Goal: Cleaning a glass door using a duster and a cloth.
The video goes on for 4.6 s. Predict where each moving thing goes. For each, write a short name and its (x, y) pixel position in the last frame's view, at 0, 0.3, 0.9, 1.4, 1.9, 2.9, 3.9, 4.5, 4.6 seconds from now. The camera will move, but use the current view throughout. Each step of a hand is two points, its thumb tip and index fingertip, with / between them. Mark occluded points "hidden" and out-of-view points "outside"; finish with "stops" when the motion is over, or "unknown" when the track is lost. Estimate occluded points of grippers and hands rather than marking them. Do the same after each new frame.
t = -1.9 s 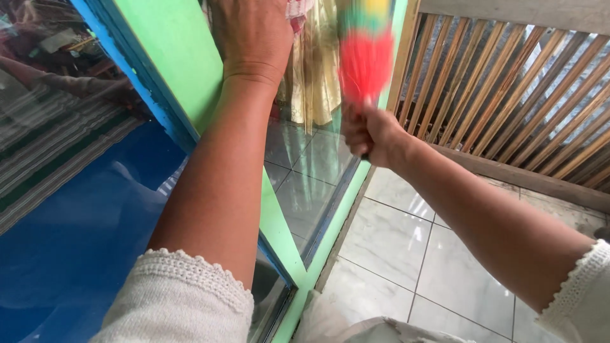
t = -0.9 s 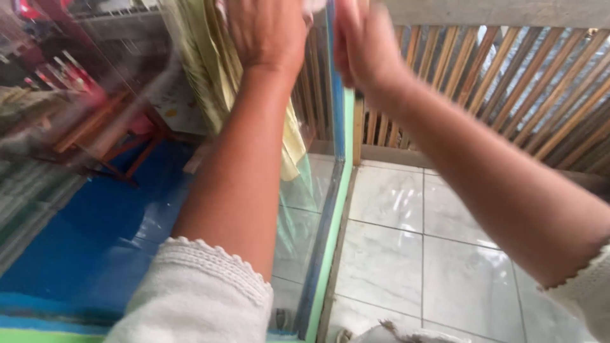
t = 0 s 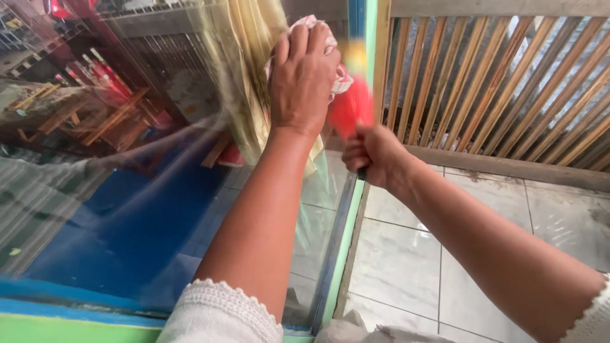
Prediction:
multicolored feather duster: (353, 100) (351, 121) (332, 239) (315, 251) (304, 251) (306, 260) (312, 259) (323, 190) (323, 120)
red and white checked cloth: (313, 55) (308, 65) (267, 117) (272, 127) (290, 139) (312, 134) (303, 147) (272, 170) (272, 184)
left hand: (329, 62)/(328, 56) (325, 68)/(323, 67) (293, 115)/(291, 114) (288, 139)/(291, 126) (294, 158)/(302, 153) (309, 153)/(314, 139) (306, 173)/(307, 154) (300, 188)/(303, 176) (304, 193)/(303, 181)
right hand: (356, 128)/(361, 140) (348, 176)/(351, 197) (337, 246)/(344, 261) (318, 272)/(330, 283) (309, 262)/(316, 276) (304, 278)/(312, 294) (314, 270)/(316, 273) (312, 215)/(313, 217) (315, 176)/(311, 188)

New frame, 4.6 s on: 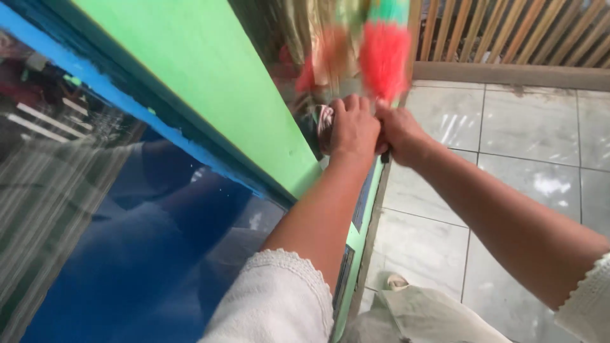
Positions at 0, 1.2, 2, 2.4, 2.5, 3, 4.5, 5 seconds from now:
multicolored feather duster: (385, 46) (375, 163) (347, 236) (365, 190) (345, 234) (337, 112) (171, 90) (119, 163)
red and white checked cloth: (330, 122) (329, 148) (316, 146) (308, 153) (305, 156) (232, 111) hidden hidden
left hand: (366, 129)/(362, 117) (340, 157)/(340, 153) (334, 164)/(333, 156) (332, 175)/(332, 168) (329, 171)/(327, 167) (249, 144)/(249, 134) unknown
right hand: (373, 112)/(370, 124) (374, 151)/(381, 149) (353, 230)/(362, 228) (358, 228)/(371, 241) (357, 236)/(371, 246) (368, 225)/(361, 223) (213, 218)/(231, 256) (162, 255)/(180, 287)

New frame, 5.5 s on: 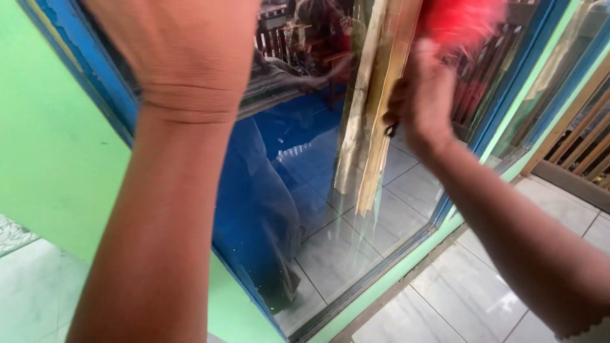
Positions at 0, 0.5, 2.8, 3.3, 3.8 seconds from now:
multicolored feather duster: (459, 14) (386, 13) (477, 183) (445, 230) (416, 277)
red and white checked cloth: hidden (227, 18) hidden (471, 152) hidden
right hand: (424, 59)/(409, 84) (352, 71)/(353, 101) (423, 230)/(410, 273) (406, 278)/(399, 320) outside

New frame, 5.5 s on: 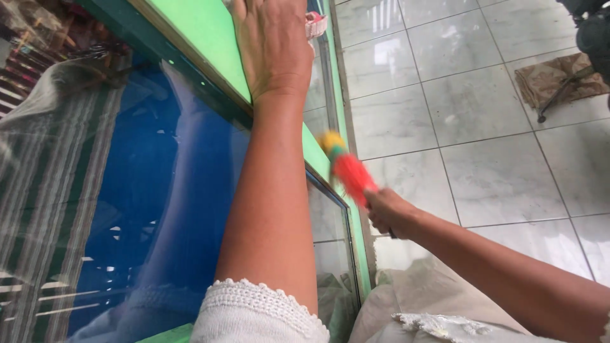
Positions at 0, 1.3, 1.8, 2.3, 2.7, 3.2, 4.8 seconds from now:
multicolored feather duster: (350, 171) (347, 166) (341, 158) (335, 149) (330, 141) (305, 110) hidden
red and white checked cloth: (313, 24) (329, 129) (368, 154) (384, 151) (323, 163) (297, 146) hidden
left hand: (285, 14)/(296, 0) (316, 139)/(310, 121) (292, 181)/(274, 157) (244, 169)/(275, 151) (280, 193)/(264, 173) (326, 166)/(317, 153) unknown
right hand: (367, 192)/(371, 207) (328, 210)/(331, 221) (316, 157)/(316, 151) (337, 151)/(339, 145) (308, 191)/(299, 182) (312, 223)/(311, 210) (264, 204)/(305, 254)

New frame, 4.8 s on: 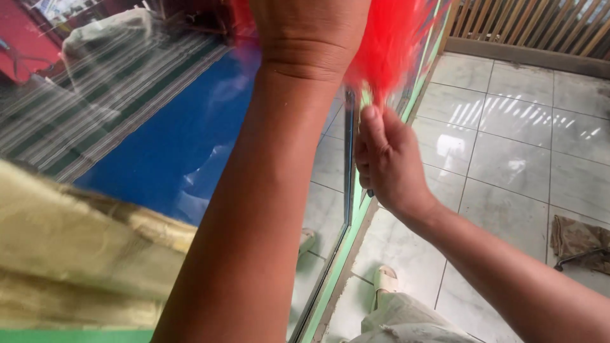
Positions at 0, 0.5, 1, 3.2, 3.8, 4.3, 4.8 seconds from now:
multicolored feather duster: (389, 29) outside outside (316, 217) (303, 270) (302, 280) outside
right hand: (371, 113)/(369, 142) (387, 81)/(375, 87) (351, 100)/(344, 111) (288, 281)/(285, 293) (277, 310)/(277, 321) (271, 328)/(271, 337) outside

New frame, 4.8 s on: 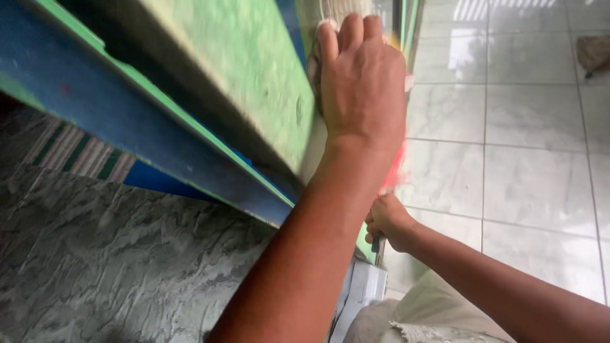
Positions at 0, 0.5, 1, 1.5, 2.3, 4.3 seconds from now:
multicolored feather duster: (397, 162) (387, 187) (383, 198) (379, 196) (382, 190) outside
red and white checked cloth: (357, 52) (375, 74) (378, 90) (373, 88) (388, 72) outside
left hand: (384, 73)/(380, 66) (394, 91)/(389, 80) (387, 97)/(384, 92) (392, 97)/(390, 89) (405, 73)/(411, 71) outside
right hand: (366, 199)/(366, 208) (365, 234)/(365, 255) (364, 252)/(363, 271) (353, 237)/(353, 259) (381, 221)/(379, 245) (415, 49)/(416, 69)

